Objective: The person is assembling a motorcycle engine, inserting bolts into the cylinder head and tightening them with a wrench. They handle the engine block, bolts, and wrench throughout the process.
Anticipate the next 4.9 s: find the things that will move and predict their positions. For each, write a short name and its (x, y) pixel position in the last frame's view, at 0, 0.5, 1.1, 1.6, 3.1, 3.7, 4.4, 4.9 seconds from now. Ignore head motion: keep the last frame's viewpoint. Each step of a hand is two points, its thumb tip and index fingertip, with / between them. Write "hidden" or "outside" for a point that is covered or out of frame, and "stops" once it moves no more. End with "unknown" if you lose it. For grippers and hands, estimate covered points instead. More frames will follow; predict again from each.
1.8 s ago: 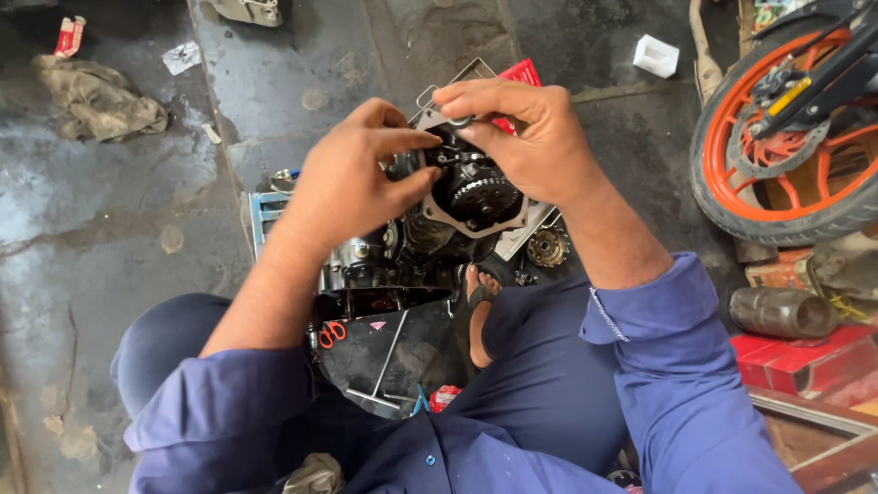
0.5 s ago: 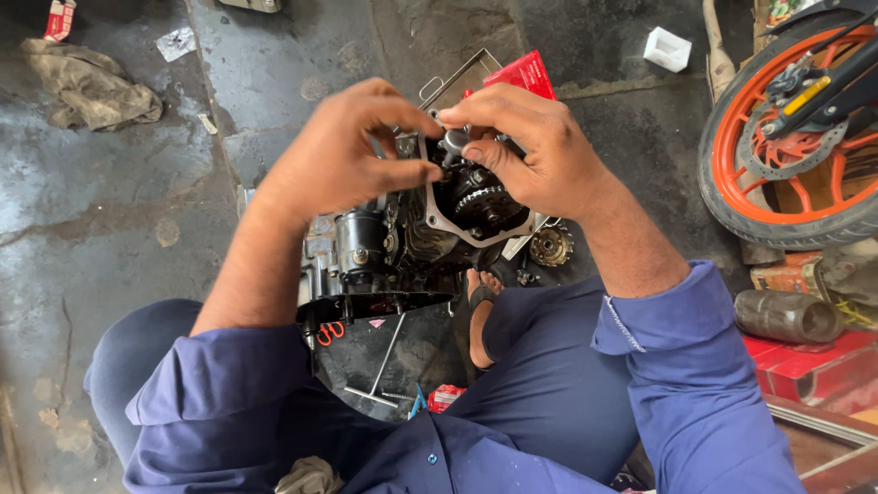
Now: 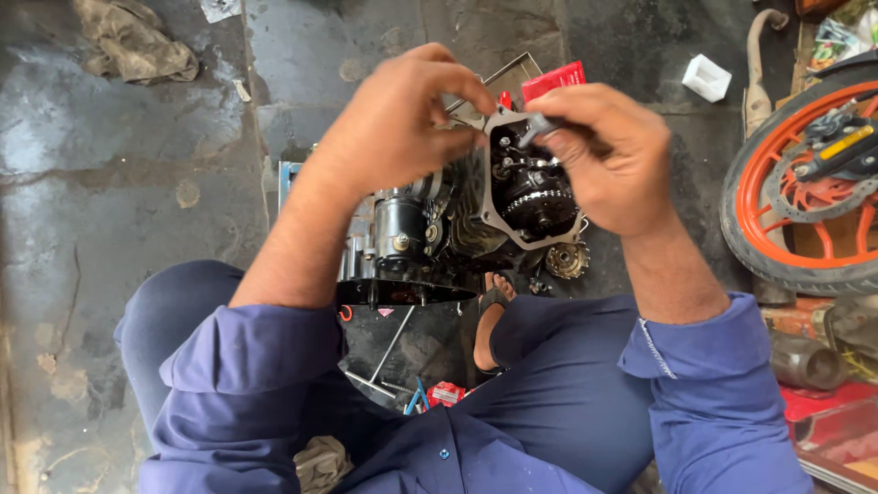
small ratchet wrench with socket: (545, 126) (530, 142) (530, 144) (535, 140) (530, 121) (530, 117) (578, 132) (557, 156)
left hand: (475, 145)/(482, 110) (495, 179)/(497, 153) (498, 176)/(501, 154) (500, 176)/(501, 151) (429, 62)/(456, 42) (447, 68)/(469, 57) (442, 64)/(467, 51) (445, 61)/(472, 45)
right hand: (544, 131)/(538, 109) (540, 151)/(527, 126) (531, 153)/(529, 127) (528, 151)/(534, 120) (536, 126)/(526, 106) (525, 131)/(535, 108) (546, 146)/(536, 136) (513, 172)/(516, 156)

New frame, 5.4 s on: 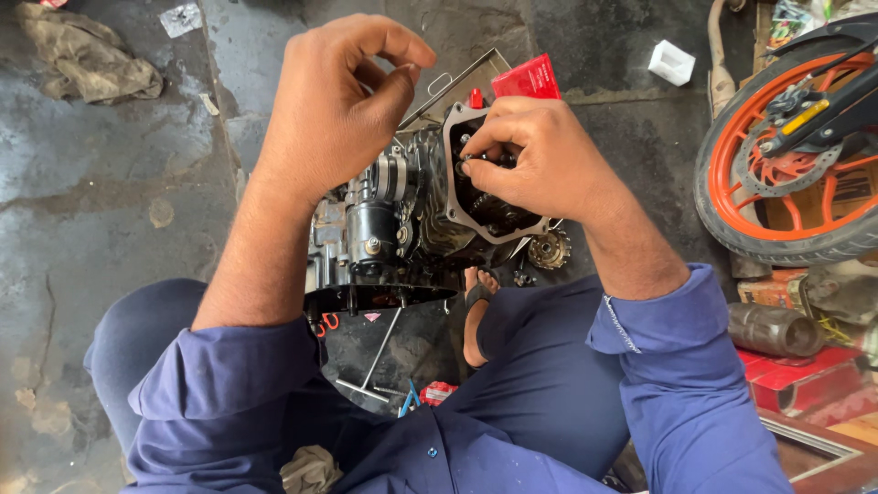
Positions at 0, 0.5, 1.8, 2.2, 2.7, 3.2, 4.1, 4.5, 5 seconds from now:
small ratchet wrench with socket: (510, 148) (521, 92) (476, 125) (476, 123) (483, 110) (486, 140) (489, 136) (500, 145) (512, 156)
left hand: (402, 66)/(419, 54) (437, 136)/(444, 116) (458, 120)/(444, 113) stops
right hand: (471, 169)/(472, 154) (511, 103)/(487, 74) (485, 121)/(465, 108) (477, 128)/(467, 104) (473, 127)/(474, 91) (480, 153)/(471, 122) (474, 151)/(473, 118) (501, 130)/(483, 122) (473, 170)/(477, 156)

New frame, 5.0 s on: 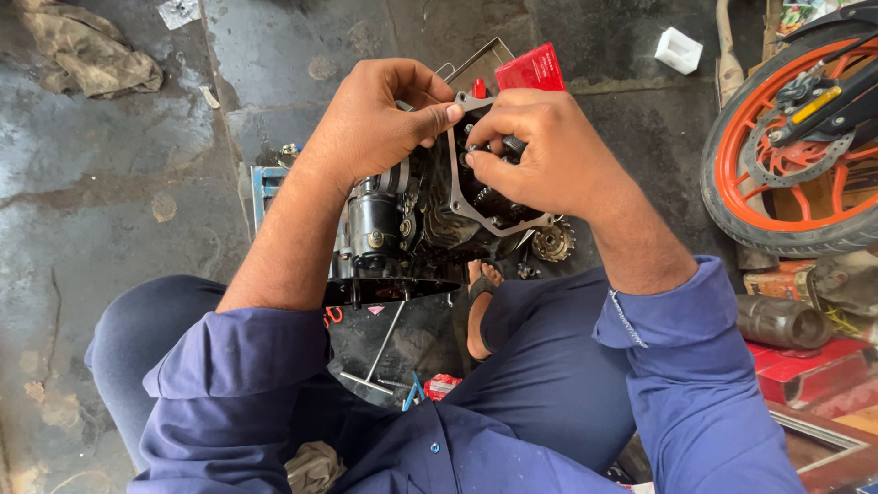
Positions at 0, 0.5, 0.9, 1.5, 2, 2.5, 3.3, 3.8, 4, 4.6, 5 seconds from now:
small ratchet wrench with socket: (514, 144) (514, 144) (508, 128) (499, 104) (518, 120) (516, 119) (508, 113) (491, 133) (487, 143) (484, 139) (487, 134)
left hand: (454, 109)/(444, 104) (456, 110)/(446, 103) (455, 111)/(441, 110) (458, 112)/(443, 114) (458, 110)/(446, 111) (460, 110)/(447, 110) (464, 164)/(466, 143) (463, 166)/(464, 144) (463, 165)/(465, 141) (465, 168)/(463, 145) (463, 159)/(467, 144)
right hand: (475, 159)/(479, 144) (477, 156)/(479, 143) (509, 113)/(491, 85) (493, 112)/(490, 96) (473, 133)/(476, 122) (474, 133)/(476, 121) (495, 133)/(485, 103) (485, 139)/(479, 113) (481, 142)/(473, 123) (488, 133)/(475, 118) (478, 148)/(481, 118)

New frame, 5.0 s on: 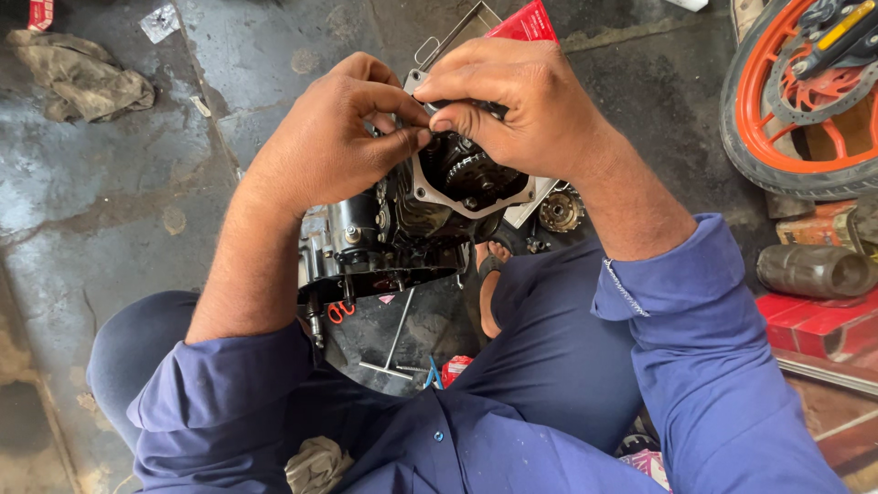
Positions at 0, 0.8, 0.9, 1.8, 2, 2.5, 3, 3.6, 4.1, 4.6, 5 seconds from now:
small ratchet wrench with socket: (436, 108) (445, 97) (444, 95) (446, 68) (443, 72) (437, 75) (430, 73) (441, 44) (436, 59) (436, 67) (443, 92)
right hand: (430, 125)/(428, 93) (417, 120)/(437, 85) (415, 120)/(437, 86) (425, 86)/(436, 55) (424, 88)/(433, 57) (421, 93)/(428, 65) (404, 99)/(441, 71) (419, 64)/(449, 44) (416, 77)/(446, 57) (419, 85)/(445, 66) (440, 109)/(453, 87)

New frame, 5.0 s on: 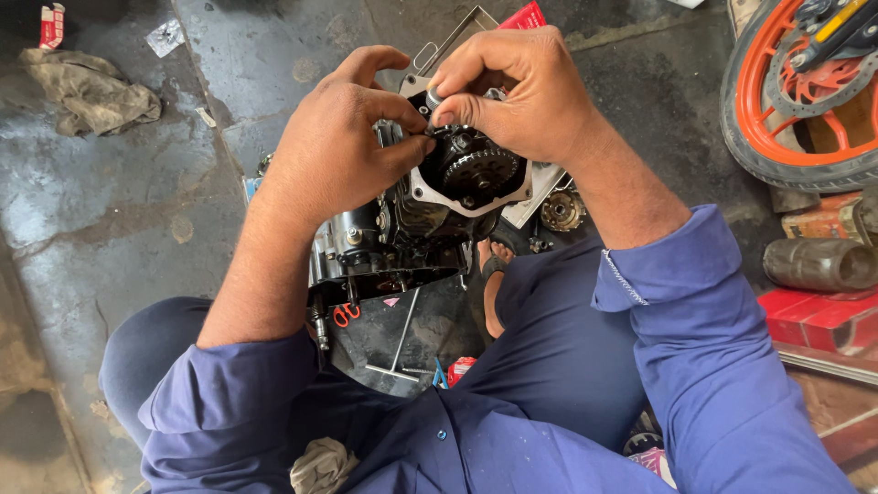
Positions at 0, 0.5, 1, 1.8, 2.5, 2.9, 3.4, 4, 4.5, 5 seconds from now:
small ratchet wrench with socket: (438, 97) (435, 105) (443, 87) (440, 77) (477, 68) (468, 68) (439, 83) (425, 83) stops
left hand: (422, 149)/(420, 129) (425, 151)/(419, 131) (432, 150)/(423, 128) (409, 118)/(409, 105) (416, 106)/(413, 107) (415, 104)/(413, 107) (402, 110)/(410, 102) (412, 118)/(414, 94) (411, 119)/(422, 88) (413, 121)/(421, 95)
right hand: (435, 114)/(447, 93) (442, 110)/(446, 99) (448, 96)/(456, 84) (442, 88)/(449, 76) (475, 69)/(473, 59) (460, 63)/(458, 46) (437, 94)/(440, 77) (430, 97)/(430, 82) (425, 96)/(427, 82) (431, 92)/(432, 79)

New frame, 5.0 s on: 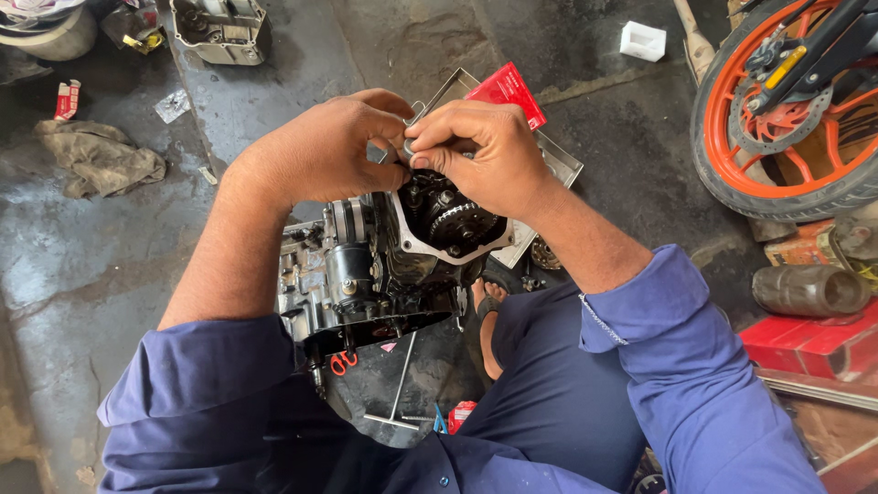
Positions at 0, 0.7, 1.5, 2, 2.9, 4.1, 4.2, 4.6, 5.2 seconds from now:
small ratchet wrench with socket: (412, 147) (411, 148) (427, 121) (471, 139) hidden hidden hidden hidden hidden
left hand: (400, 182)/(407, 158) (401, 181)/(411, 158) (353, 109)/(366, 87) (385, 204)/(382, 171) (383, 176)/(384, 171) unknown
right hand: (415, 156)/(415, 144) (417, 153)/(417, 143) (437, 130)/(438, 118) (451, 131)/(436, 129) (428, 197)/(423, 182) (577, 243)/(560, 244) (506, 263)/(497, 263) (510, 275)/(499, 275) (524, 219)/(530, 222)

